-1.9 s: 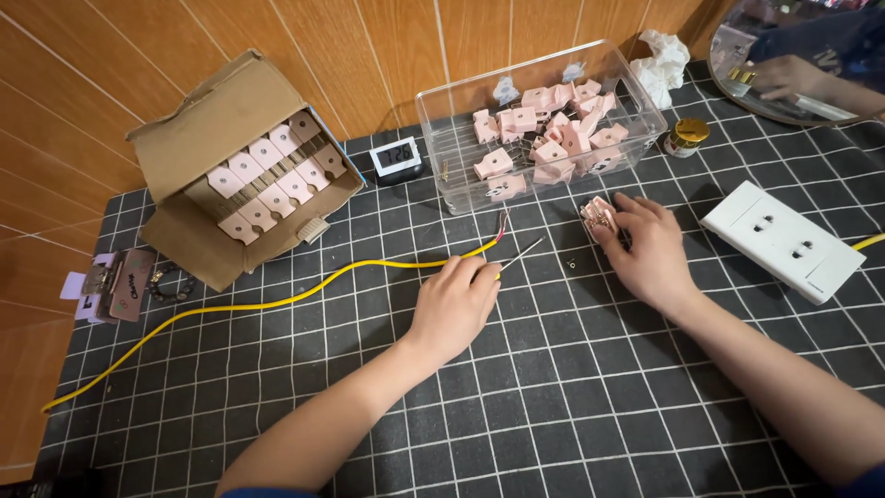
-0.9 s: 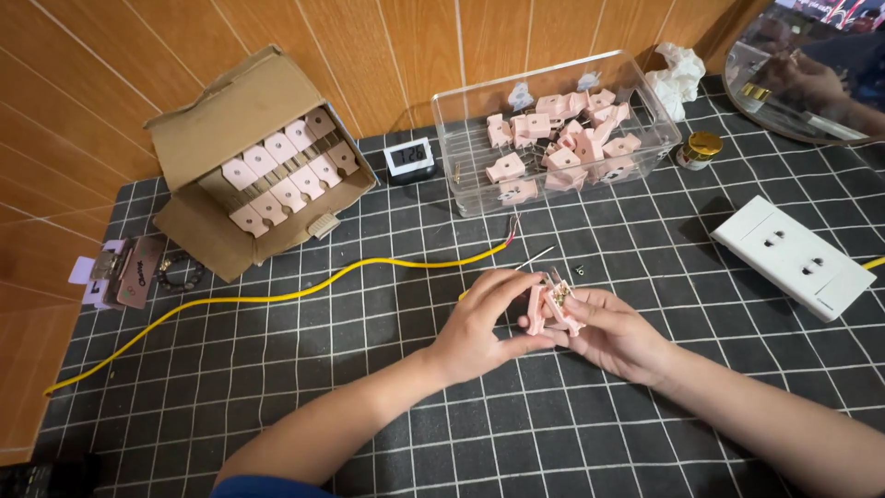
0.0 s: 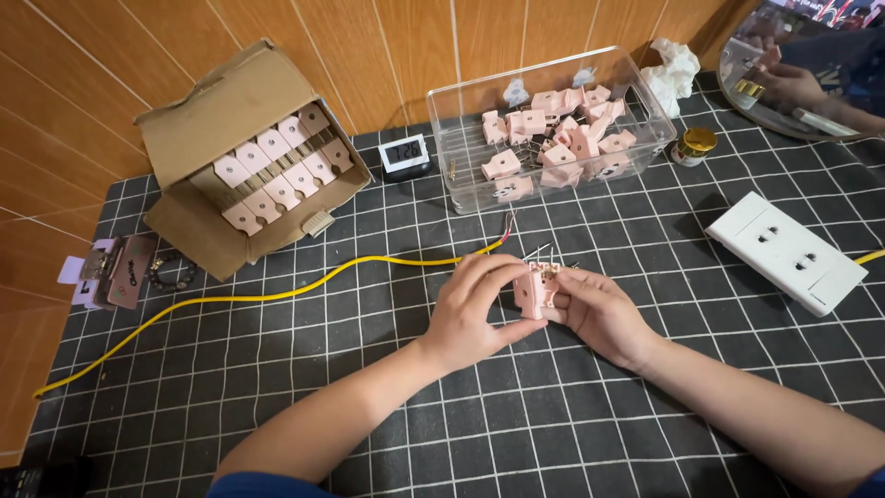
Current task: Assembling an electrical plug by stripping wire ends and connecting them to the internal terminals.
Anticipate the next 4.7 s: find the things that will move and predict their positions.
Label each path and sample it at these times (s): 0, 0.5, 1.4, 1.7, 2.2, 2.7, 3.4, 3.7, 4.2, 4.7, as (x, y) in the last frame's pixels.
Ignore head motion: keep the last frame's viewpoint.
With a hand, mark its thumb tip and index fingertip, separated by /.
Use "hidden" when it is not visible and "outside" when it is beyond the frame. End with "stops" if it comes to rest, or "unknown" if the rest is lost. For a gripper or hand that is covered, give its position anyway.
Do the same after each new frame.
pink electrical plug: (536, 292) (532, 293) (593, 246) (572, 276) (585, 267) (590, 265) (579, 271) (563, 259) (530, 280) (525, 285)
left hand: (545, 315)/(529, 267) (543, 313)/(532, 264) (524, 294)/(534, 267) (493, 289)/(507, 270) (537, 316)/(551, 279) (522, 323)/(535, 318) (486, 327)/(499, 316) (487, 319)/(502, 306) (516, 283)/(521, 279) (525, 293)/(508, 248)
right hand: (556, 269)/(528, 272) (549, 278)/(526, 296) (581, 253)/(581, 242) (570, 290)/(571, 265) (582, 273)/(573, 282) (587, 255)/(573, 271) (574, 264)/(564, 259) (554, 256)/(548, 254) (525, 300)/(522, 273) (520, 310)/(517, 279)

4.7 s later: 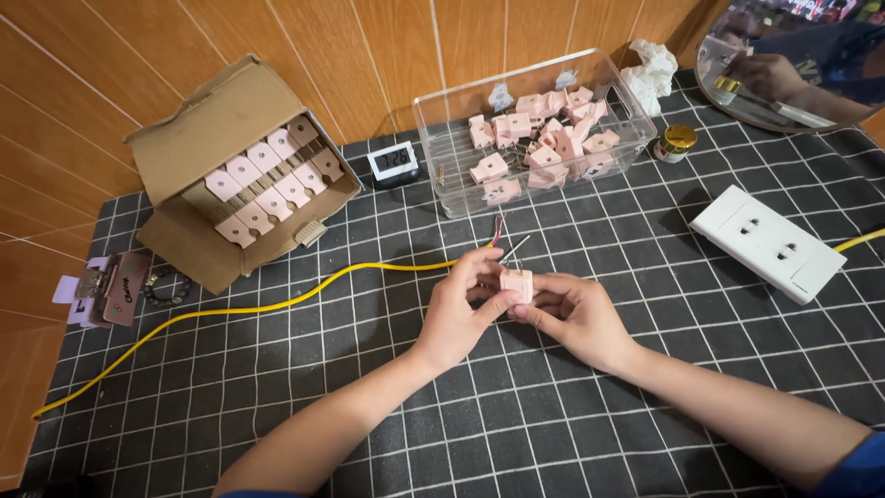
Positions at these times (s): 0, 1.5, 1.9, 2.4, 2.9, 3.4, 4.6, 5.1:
pink electrical plug: (516, 286) (513, 291) (536, 271) stops
yellow and blue screwdriver: (499, 261) (499, 261) (486, 277) (469, 270) (437, 298) (481, 277) (486, 287) (492, 292)
left hand: (517, 294)/(499, 251) (511, 295)/(502, 271) (474, 287)/(467, 265) (442, 272)/(462, 262) (443, 314)/(441, 303) (477, 298)/(478, 281) (491, 304)/(484, 296) (502, 313)/(480, 280)
right hand: (512, 311)/(508, 280) (526, 299)/(514, 297) (531, 286)/(528, 275) (536, 273)/(532, 265) (534, 275)/(531, 266) (534, 278)/(530, 267) (525, 288)/(529, 273) (531, 287)/(535, 275)

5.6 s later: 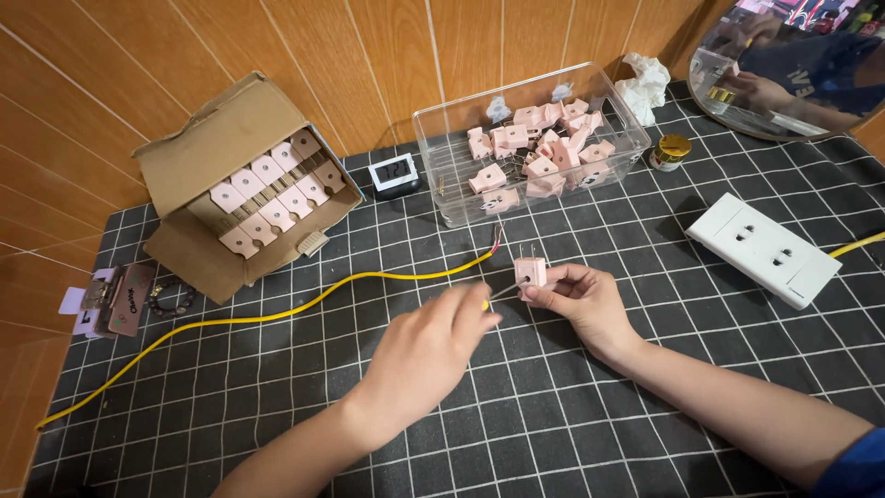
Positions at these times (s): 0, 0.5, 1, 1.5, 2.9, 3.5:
pink electrical plug: (531, 274) (530, 274) (530, 272) (531, 273) (570, 232) (358, 251)
left hand: (498, 324)/(482, 289) (463, 312)/(478, 310) (483, 310)/(465, 302) (487, 307)/(488, 295) (484, 296)/(484, 283) (354, 264)/(370, 241)
right hand: (531, 294)/(532, 282) (530, 294)/(532, 282) (531, 291)/(535, 282) (526, 291)/(533, 280) (558, 256)/(569, 231) (483, 336)/(464, 291)

